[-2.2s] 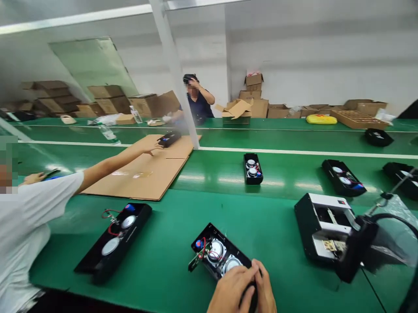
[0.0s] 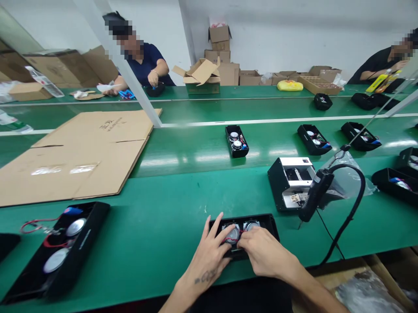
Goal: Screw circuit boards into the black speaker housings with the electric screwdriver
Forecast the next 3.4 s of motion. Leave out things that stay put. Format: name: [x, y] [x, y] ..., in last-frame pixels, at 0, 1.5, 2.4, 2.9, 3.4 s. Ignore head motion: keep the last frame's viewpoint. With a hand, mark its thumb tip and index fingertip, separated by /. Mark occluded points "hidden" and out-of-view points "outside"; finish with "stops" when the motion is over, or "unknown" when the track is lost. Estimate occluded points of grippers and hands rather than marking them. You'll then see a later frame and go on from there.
black speaker housing: [243, 237] [241, 219] [243, 218] [246, 221] [245, 233]
left hand: [226, 254]/[233, 247] [235, 236]/[227, 231] [236, 235]/[222, 228] [235, 241]/[229, 235] [239, 252]/[233, 250]
right hand: [249, 252]/[242, 255] [239, 233]/[236, 228] [238, 232]/[234, 224] [242, 238]/[233, 226] [309, 198]/[318, 189]

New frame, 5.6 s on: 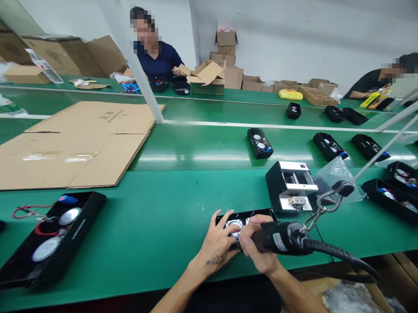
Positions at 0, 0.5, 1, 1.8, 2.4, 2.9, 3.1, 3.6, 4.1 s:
black electric screwdriver: hidden hidden [336, 239] [340, 213] [314, 233] [313, 237] [326, 240] [339, 247] [335, 247]
left hand: [241, 246]/[241, 240] [237, 244]/[243, 238] [235, 247]/[231, 244] [251, 246]/[251, 239] [250, 245]/[251, 242] [251, 246]/[251, 241] [254, 249]/[253, 237] [250, 244]/[252, 247] [251, 245]/[252, 247]

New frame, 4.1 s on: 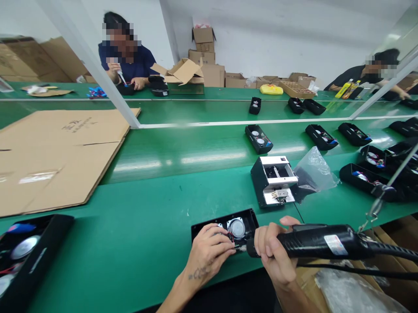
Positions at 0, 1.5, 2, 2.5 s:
black electric screwdriver: [306, 242] [299, 246] [293, 238] [291, 238]
right hand: [275, 236]/[284, 224] [264, 241]/[275, 227] [265, 230]/[274, 221] [262, 230]/[271, 220]

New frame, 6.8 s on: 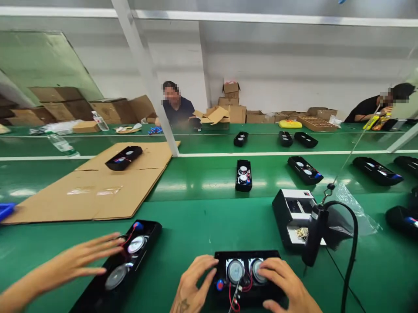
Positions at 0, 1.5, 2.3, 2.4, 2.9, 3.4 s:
black speaker housing: [247, 278] [251, 273] [252, 272] [252, 272] [250, 271] [249, 250]
small green circuit board: [234, 296] [244, 290] [244, 289] [244, 289] [242, 288] hidden
left hand: [208, 271]/[209, 263] [233, 296]/[237, 283] [236, 291]/[236, 285] [237, 294]/[236, 287] [238, 296]/[239, 283] [240, 266]/[228, 256]
right hand: [268, 296]/[256, 274] [252, 288]/[244, 292] [252, 290]/[241, 290] [254, 298]/[242, 295] [253, 293]/[241, 292] [244, 258]/[237, 247]

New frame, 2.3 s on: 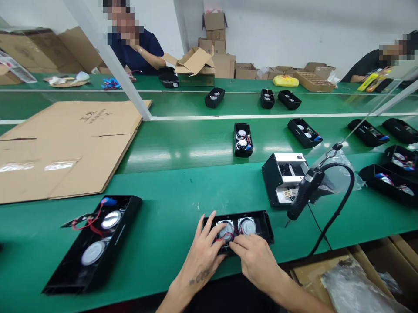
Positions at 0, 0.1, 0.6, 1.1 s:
black speaker housing: [240, 232] [240, 232] [238, 230] [237, 215]
left hand: [224, 248]/[225, 244] [226, 250]/[224, 246] [226, 250]/[227, 241] [228, 229]/[216, 222]
right hand: [239, 247]/[229, 248] [241, 253]/[230, 252] [240, 249]/[229, 249] [232, 222]/[225, 213]

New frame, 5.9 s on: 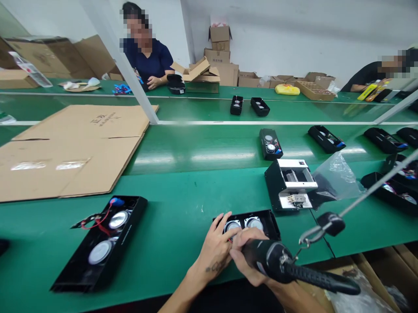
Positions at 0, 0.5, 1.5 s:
black electric screwdriver: [266, 257] [309, 236] [352, 237]
left hand: [237, 243]/[240, 240] [237, 246]/[236, 242] [251, 246]/[247, 243]
right hand: [230, 253]/[237, 247] [271, 226]/[277, 222] [317, 227]/[325, 220]

